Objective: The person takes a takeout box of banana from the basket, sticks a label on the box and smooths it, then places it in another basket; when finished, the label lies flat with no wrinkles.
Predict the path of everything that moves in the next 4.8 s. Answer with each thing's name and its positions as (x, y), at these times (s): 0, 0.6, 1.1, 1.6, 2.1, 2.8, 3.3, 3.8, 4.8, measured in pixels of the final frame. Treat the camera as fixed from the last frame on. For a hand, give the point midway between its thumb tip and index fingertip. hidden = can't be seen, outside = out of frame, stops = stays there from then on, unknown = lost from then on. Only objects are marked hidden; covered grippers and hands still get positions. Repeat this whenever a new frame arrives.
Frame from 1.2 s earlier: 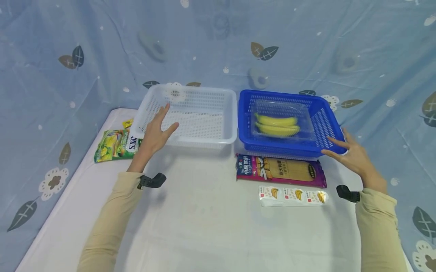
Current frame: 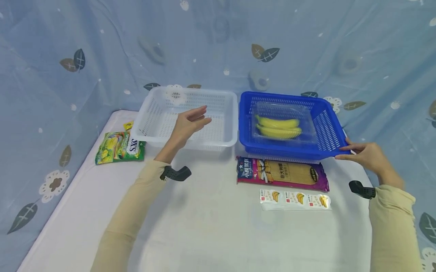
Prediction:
clear plastic takeout box of bananas: (280, 126) (280, 126) (280, 126) (280, 126) (280, 126) (283, 125) (283, 125) (284, 125) (289, 125)
left hand: (208, 113) (232, 112) (249, 113) (261, 116) (267, 114) (267, 115) (269, 117) (270, 120) (277, 123)

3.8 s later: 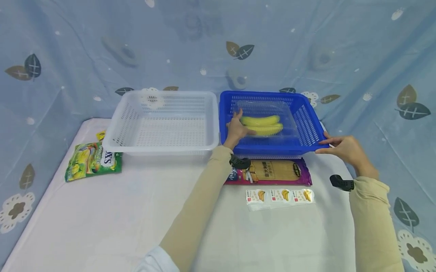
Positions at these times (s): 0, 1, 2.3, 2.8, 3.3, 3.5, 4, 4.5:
clear plastic takeout box of bananas: (264, 123) (269, 123) (262, 123) (255, 125) (251, 130) (250, 132) (249, 143) (247, 157)
left hand: (251, 119) (257, 122) (241, 123) (231, 126) (224, 133) (221, 136) (215, 147) (210, 163)

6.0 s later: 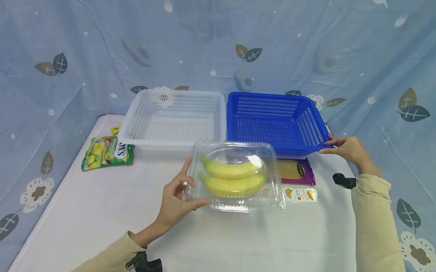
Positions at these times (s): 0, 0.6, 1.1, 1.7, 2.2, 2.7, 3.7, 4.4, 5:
clear plastic takeout box of bananas: (234, 177) (223, 181) (214, 183) (194, 184) (181, 182) (176, 179) stops
left hand: (201, 196) (191, 201) (182, 202) (162, 205) (150, 201) (145, 197) stops

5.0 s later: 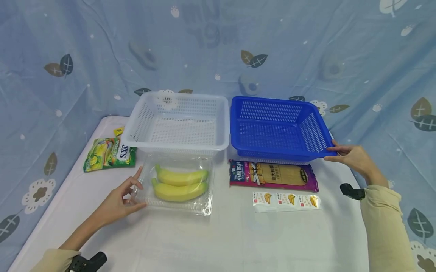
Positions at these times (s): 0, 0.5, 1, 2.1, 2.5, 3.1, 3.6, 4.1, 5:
left hand: (144, 199) (143, 199) (143, 199) (140, 194) (144, 189) (186, 195) (237, 204) (259, 200) (259, 200)
right hand: (328, 154) (329, 154) (329, 154) (335, 157) (336, 167) (303, 187) (285, 194) (280, 196) (273, 200)

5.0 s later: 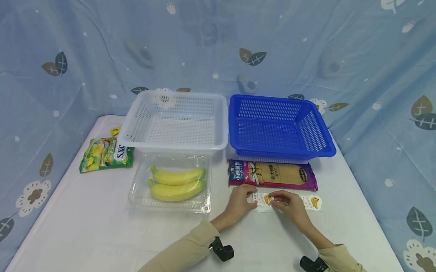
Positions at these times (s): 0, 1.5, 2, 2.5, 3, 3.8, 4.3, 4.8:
white banana label sticker: (264, 199) (267, 195) (255, 189) (247, 188) (235, 185) (202, 176) (186, 173) (178, 171)
left hand: (258, 200) (226, 201) (151, 189) (142, 196) stops
right hand: (272, 200) (279, 196) (266, 190) (259, 187) (247, 184) (215, 174) (197, 169) (187, 165)

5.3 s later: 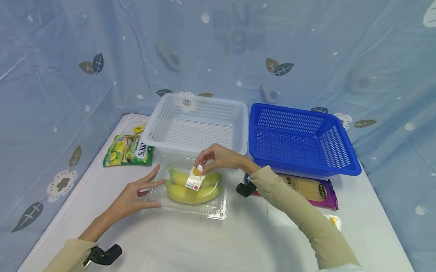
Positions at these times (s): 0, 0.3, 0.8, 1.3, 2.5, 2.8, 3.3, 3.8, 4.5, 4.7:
left hand: (163, 196) (164, 195) (163, 195) (164, 195) (163, 195) (155, 179) (148, 144) (152, 144) stops
right hand: (199, 172) (195, 172) (193, 171) (193, 169) (189, 190) (207, 191) (211, 194) (208, 195) (209, 208) (212, 210)

